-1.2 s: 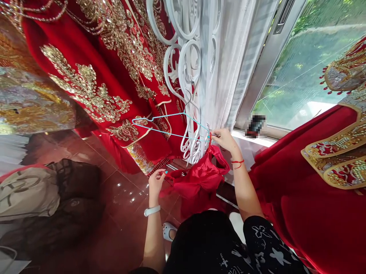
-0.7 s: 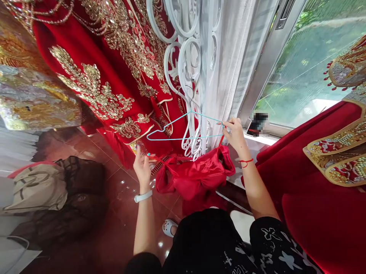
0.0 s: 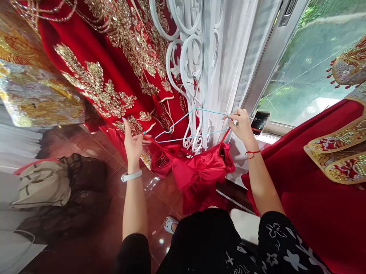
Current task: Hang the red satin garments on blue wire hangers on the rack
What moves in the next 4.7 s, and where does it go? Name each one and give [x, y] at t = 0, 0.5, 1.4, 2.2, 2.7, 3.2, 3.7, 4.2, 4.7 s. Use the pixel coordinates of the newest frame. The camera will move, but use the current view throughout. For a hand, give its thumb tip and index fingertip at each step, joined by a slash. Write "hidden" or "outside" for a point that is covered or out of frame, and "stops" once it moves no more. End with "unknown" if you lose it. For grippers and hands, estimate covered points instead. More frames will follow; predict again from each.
red satin dress: [197, 170] [199, 173] [202, 175] [200, 175] [200, 174] [204, 170] [205, 169] [206, 169] [198, 170]
blue wire hanger: [193, 124] [194, 125] [193, 124] [197, 124] [200, 123] [202, 125] [201, 126] [202, 125] [193, 123]
left hand: [144, 136]/[125, 121] [160, 134]/[155, 113] [166, 179]/[164, 180] [167, 141]/[163, 125] [169, 139]/[169, 137] [170, 136]/[170, 136] [169, 135]/[170, 135] [170, 137]/[170, 136] [169, 154]/[158, 143]
right hand: [231, 122]/[221, 120] [228, 123]/[219, 122] [169, 144]/[168, 145] [172, 146]/[169, 146] [205, 140]/[201, 135] [245, 152]/[243, 156] [246, 125]/[247, 123] [234, 125]/[233, 120] [168, 143]/[165, 136]

